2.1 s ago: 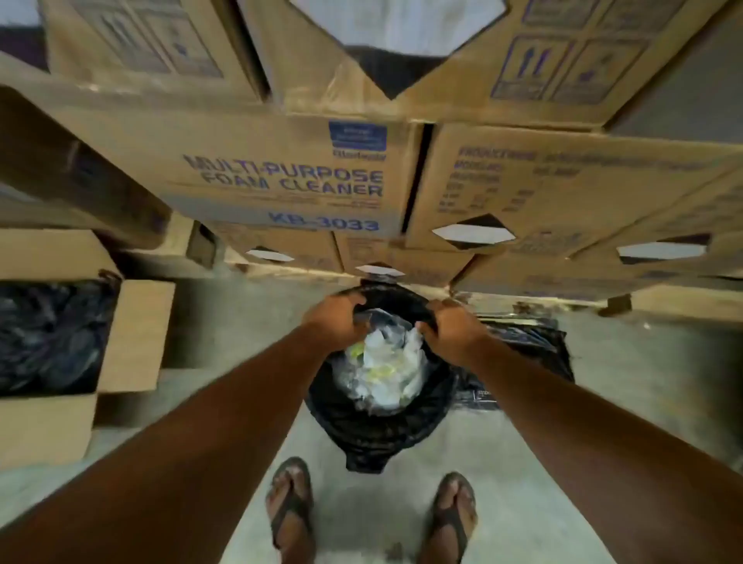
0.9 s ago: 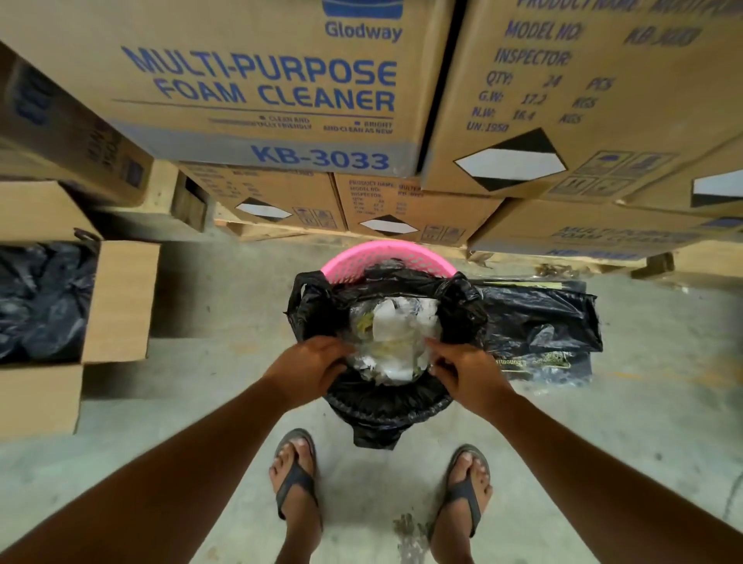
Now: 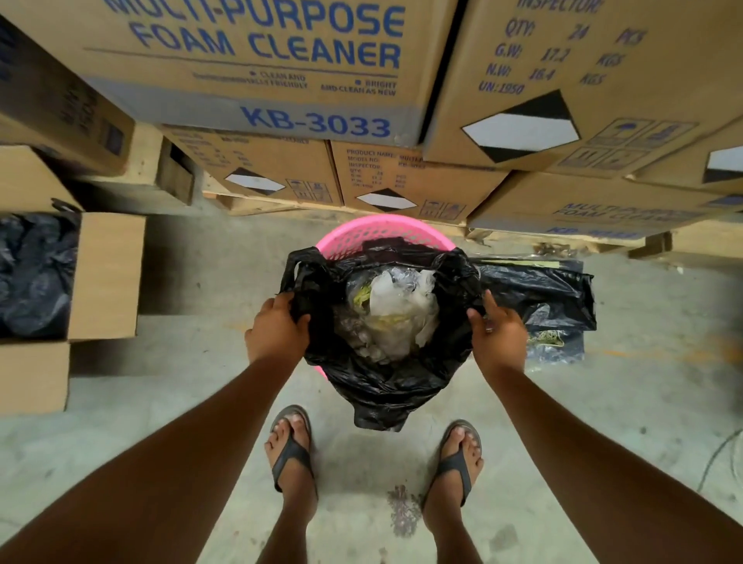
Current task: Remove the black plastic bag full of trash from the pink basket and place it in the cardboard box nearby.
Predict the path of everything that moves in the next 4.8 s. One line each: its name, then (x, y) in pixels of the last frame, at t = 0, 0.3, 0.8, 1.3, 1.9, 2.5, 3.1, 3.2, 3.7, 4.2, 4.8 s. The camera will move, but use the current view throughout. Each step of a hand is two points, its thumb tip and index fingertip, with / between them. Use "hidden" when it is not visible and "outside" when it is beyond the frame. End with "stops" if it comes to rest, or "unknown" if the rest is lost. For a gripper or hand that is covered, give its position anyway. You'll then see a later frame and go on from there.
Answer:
black plastic bag full of trash: (385, 326) (387, 325) (396, 327) (407, 329) (393, 317) (382, 312) (384, 315) (386, 317) (391, 319) (389, 327) (386, 320)
left hand: (305, 317)/(291, 298) (314, 313)/(317, 308) (321, 308)/(276, 271) (346, 300)/(351, 312) (360, 286)/(367, 279) (343, 266)/(353, 261) (372, 279)/(375, 265) (372, 277)/(377, 266) (377, 292)/(371, 284) (367, 286)/(364, 267) (369, 276)/(370, 260)
right hand: (474, 312)/(486, 293) (460, 314)/(461, 302) (480, 326)/(482, 306) (469, 310)/(484, 281) (427, 264)/(441, 273) (413, 269)/(413, 242) (392, 270)/(384, 255) (388, 275)/(382, 263) (400, 257)/(403, 258) (393, 295)/(386, 273) (394, 302)/(386, 278)

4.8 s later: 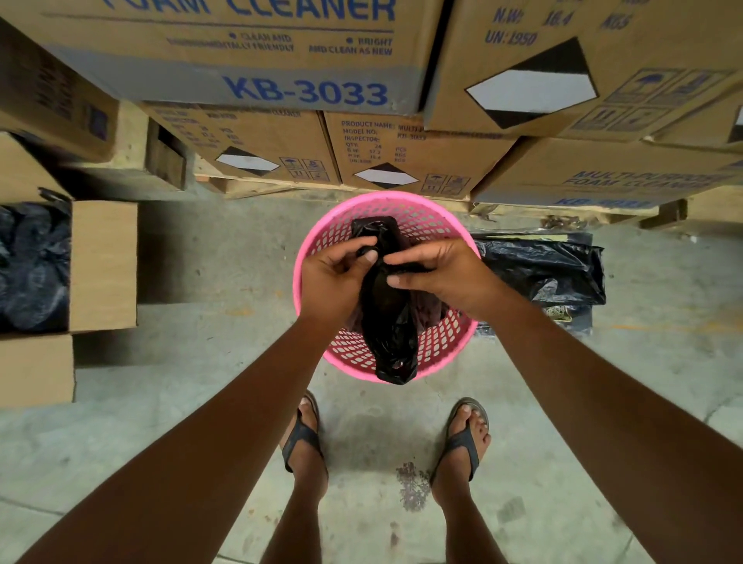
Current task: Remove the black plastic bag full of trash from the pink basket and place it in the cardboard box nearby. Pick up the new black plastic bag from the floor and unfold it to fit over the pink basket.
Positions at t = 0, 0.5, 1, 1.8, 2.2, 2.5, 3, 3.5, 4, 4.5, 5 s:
black plastic bag full of trash: (389, 302) (387, 291) (387, 296) (374, 288) (328, 247) (162, 245) (21, 264) (7, 254) stops
left hand: (370, 257)/(370, 240) (318, 280)/(316, 274) (362, 275)/(357, 255) (258, 308)/(230, 274) (13, 354)/outside outside outside (64, 332)/(36, 305) (475, 324)/(446, 284) (559, 303)/(533, 282) (492, 310)/(480, 279)
right hand: (396, 284)/(388, 258) (445, 290)/(449, 283) (377, 283)/(387, 246) (328, 265)/(319, 239) outside outside outside (127, 276)/(129, 260) (561, 310)/(554, 299) (629, 326)/(624, 316) (574, 302)/(579, 289)

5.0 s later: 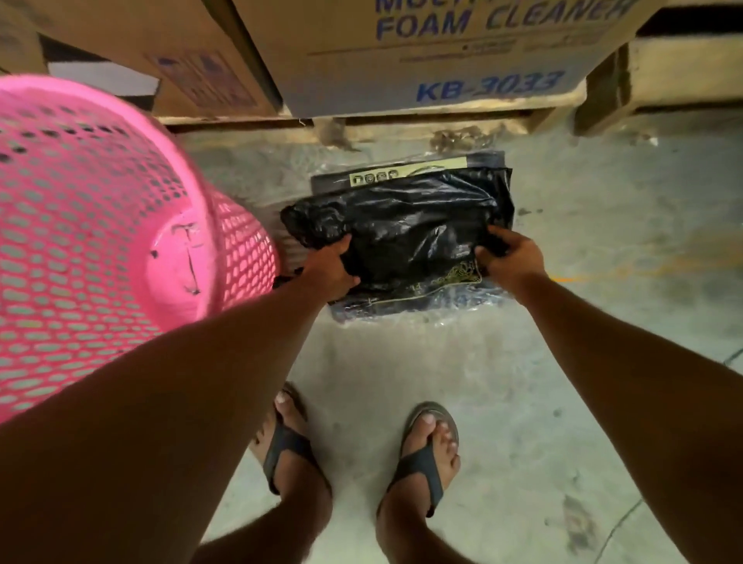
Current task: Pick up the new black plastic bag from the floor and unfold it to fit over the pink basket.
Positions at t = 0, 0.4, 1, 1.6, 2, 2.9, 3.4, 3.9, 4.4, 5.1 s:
empty black plastic bag: (406, 230) (418, 212) outside outside outside outside outside outside outside outside
left hand: (360, 280)/(344, 236) (371, 273)/(370, 191) unknown
right hand: (476, 252)/(487, 233) (531, 252)/(535, 223) outside outside (133, 261)/(114, 225) outside outside (106, 238)/(34, 247) (172, 272)/(114, 227) (75, 181)/(6, 176)

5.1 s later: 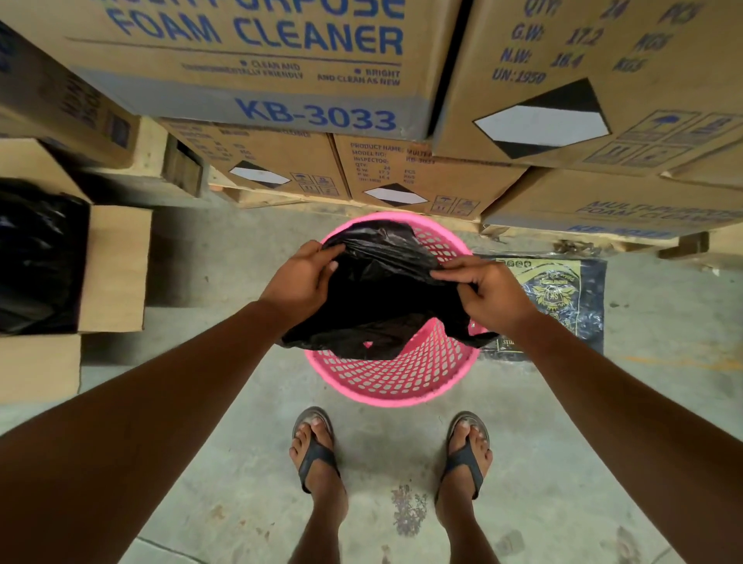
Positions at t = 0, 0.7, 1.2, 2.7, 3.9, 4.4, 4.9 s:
empty black plastic bag: (381, 293) (386, 248) (389, 257) (396, 298) (394, 318) (405, 307) (406, 308)
left hand: (332, 263)/(339, 245) (338, 247)/(341, 214) (346, 275)/(329, 233) (337, 392)/(336, 362) (344, 439)/(352, 406) (338, 451)/(347, 412) (364, 460)/(363, 389)
right hand: (464, 285)/(431, 277) (441, 261)/(442, 219) (441, 268)/(451, 234) (466, 367)/(461, 343) (470, 439)/(458, 401) (478, 450)/(463, 400) (464, 471)/(462, 396)

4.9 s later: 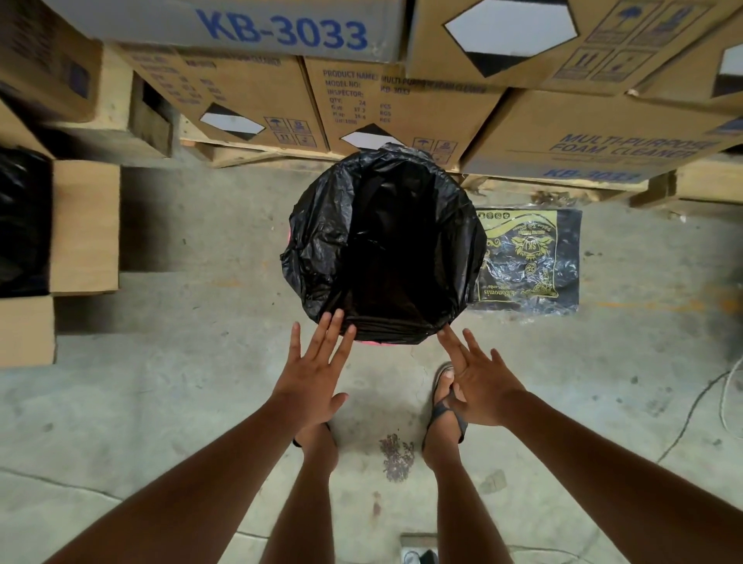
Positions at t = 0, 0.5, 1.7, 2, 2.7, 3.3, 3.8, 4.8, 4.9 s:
left hand: (350, 395)/(346, 327) (356, 340)/(360, 347) (386, 348)/(405, 308) (396, 350)/(401, 308) (329, 229)/(291, 207) (290, 210)/(295, 216) (339, 246)/(335, 195) (331, 268)/(310, 216) (330, 267)/(308, 213)
right hand: (446, 399)/(442, 329) (427, 351)/(427, 348) (478, 293)/(476, 281) (464, 310)/(455, 296) (427, 240)/(478, 207) (443, 231)/(467, 222) (430, 244)/(455, 186) (407, 303)/(419, 276) (411, 307)/(423, 283)

